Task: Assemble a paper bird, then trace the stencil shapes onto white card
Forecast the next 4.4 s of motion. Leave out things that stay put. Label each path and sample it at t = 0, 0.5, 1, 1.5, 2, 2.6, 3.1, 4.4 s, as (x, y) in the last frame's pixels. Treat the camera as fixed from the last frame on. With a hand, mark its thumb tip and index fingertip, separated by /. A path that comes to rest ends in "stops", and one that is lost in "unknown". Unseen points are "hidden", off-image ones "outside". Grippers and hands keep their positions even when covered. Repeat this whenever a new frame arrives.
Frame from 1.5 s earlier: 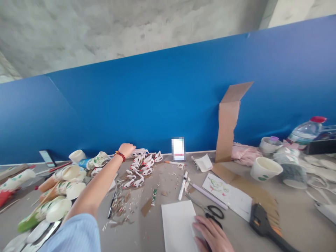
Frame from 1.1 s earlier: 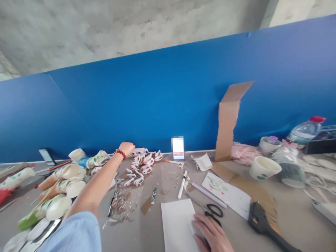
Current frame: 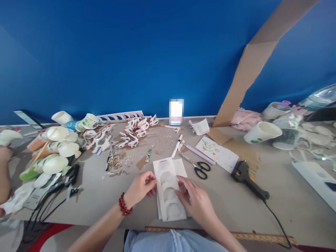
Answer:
white paper stencil with four cutouts: (169, 189) (168, 188) (168, 187) (168, 188) (169, 187) (168, 186) (171, 180) (169, 187)
left hand: (158, 180)/(155, 182) (157, 197)/(160, 186) (157, 199)/(160, 186) (158, 202)/(160, 186) (158, 202)/(160, 187) (157, 201)/(160, 185) (158, 191)/(155, 174) (149, 183)/(156, 181)
right hand: (180, 190)/(178, 179) (180, 190)/(175, 184) (181, 191)/(175, 187) (189, 190)/(184, 184) (185, 194)/(180, 186) (181, 194)/(177, 184) (185, 186)/(183, 178) (183, 188)/(175, 179)

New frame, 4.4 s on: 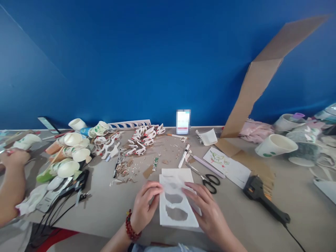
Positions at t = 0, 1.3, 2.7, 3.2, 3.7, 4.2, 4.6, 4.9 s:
white paper stencil with four cutouts: (176, 200) (133, 116) hidden (137, 123) stops
white paper stencil with three cutouts: hidden hidden (129, 122) (129, 113) (166, 128) (181, 168) (177, 194) (174, 202)
left hand: (156, 194)/(162, 192) (128, 125)/(131, 123) (125, 127)/(129, 125) (128, 124)/(130, 120) (132, 122)/(134, 120) (133, 133)/(136, 130) (159, 176)/(159, 169) (162, 182)/(164, 172)
right hand: (191, 202)/(182, 192) (142, 116)/(142, 116) (138, 126)/(138, 122) (137, 113)/(137, 109) (180, 127)/(182, 129) (198, 166)/(199, 169) (191, 198)/(187, 187) (185, 209)/(185, 196)

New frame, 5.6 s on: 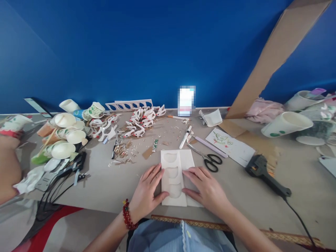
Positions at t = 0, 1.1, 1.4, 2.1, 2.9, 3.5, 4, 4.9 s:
white paper stencil with three cutouts: (172, 178) (177, 185) (176, 184) (177, 185) (177, 183) (204, 183) (201, 185) (157, 175)
plain white card sheet: (181, 176) (181, 176) (181, 176) (181, 176) (181, 176) (181, 176) (181, 176) (185, 184)
right hand: (185, 188)/(183, 174) (194, 200)/(188, 185) (194, 199)/(188, 187) (192, 170)/(190, 171) (189, 190)/(185, 178) (215, 190)/(212, 176) (214, 190)/(211, 178) (200, 196)/(197, 185)

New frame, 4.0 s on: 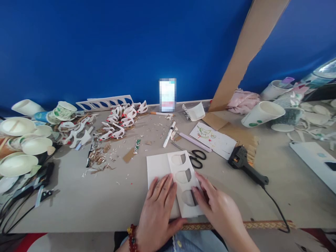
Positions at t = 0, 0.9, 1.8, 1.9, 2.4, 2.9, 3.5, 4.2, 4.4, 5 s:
white paper stencil with three cutouts: (185, 183) (136, 180) (147, 174) (149, 174) (146, 181) (152, 192) (154, 192) (157, 190) (158, 190) (157, 182)
plain white card sheet: (164, 182) (167, 188) (167, 190) (169, 190) (171, 190) (171, 192) (171, 191) (173, 188) (173, 188) (173, 184)
left hand: (184, 217)/(179, 185) (123, 179)/(120, 166) (138, 166)/(142, 159) (140, 166)/(145, 160) (137, 172)/(141, 164) (140, 186)/(141, 173) (140, 197)/(145, 185) (143, 201)/(149, 189) (145, 204)/(149, 189) (150, 211)/(151, 185)
right hand: (197, 188)/(195, 174) (183, 198)/(180, 185) (182, 214)/(173, 178) (185, 211)/(174, 179) (197, 189)/(174, 176) (178, 212)/(171, 184) (171, 221)/(163, 191) (174, 213)/(166, 186) (173, 223)/(166, 184) (171, 216)/(165, 178)

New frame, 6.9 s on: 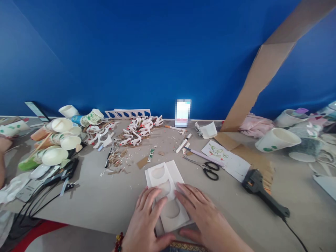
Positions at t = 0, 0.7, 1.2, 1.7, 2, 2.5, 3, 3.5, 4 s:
white paper stencil with three cutouts: (166, 195) (178, 190) (181, 191) stops
plain white card sheet: (170, 193) (182, 189) stops
left hand: (170, 233)/(166, 199) (174, 222)/(172, 189) (172, 220)/(174, 190) stops
right hand: (186, 226)/(175, 194) (190, 221)/(187, 191) (193, 222)/(190, 196) (193, 222)/(190, 196) (192, 222)/(190, 196) (193, 223)/(190, 197) (193, 222)/(190, 197) (195, 220)/(190, 197) (196, 219)/(190, 197)

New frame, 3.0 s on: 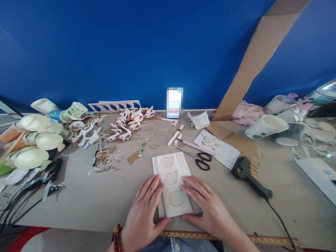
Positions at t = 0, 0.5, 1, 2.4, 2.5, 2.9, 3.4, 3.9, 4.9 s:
left hand: (164, 212)/(165, 185) (166, 214)/(166, 185) (166, 213)/(166, 185) (170, 217)/(166, 185) (170, 217)/(166, 185) (166, 215)/(166, 185) (169, 217)/(166, 185) (167, 216)/(166, 185) (167, 214)/(166, 185)

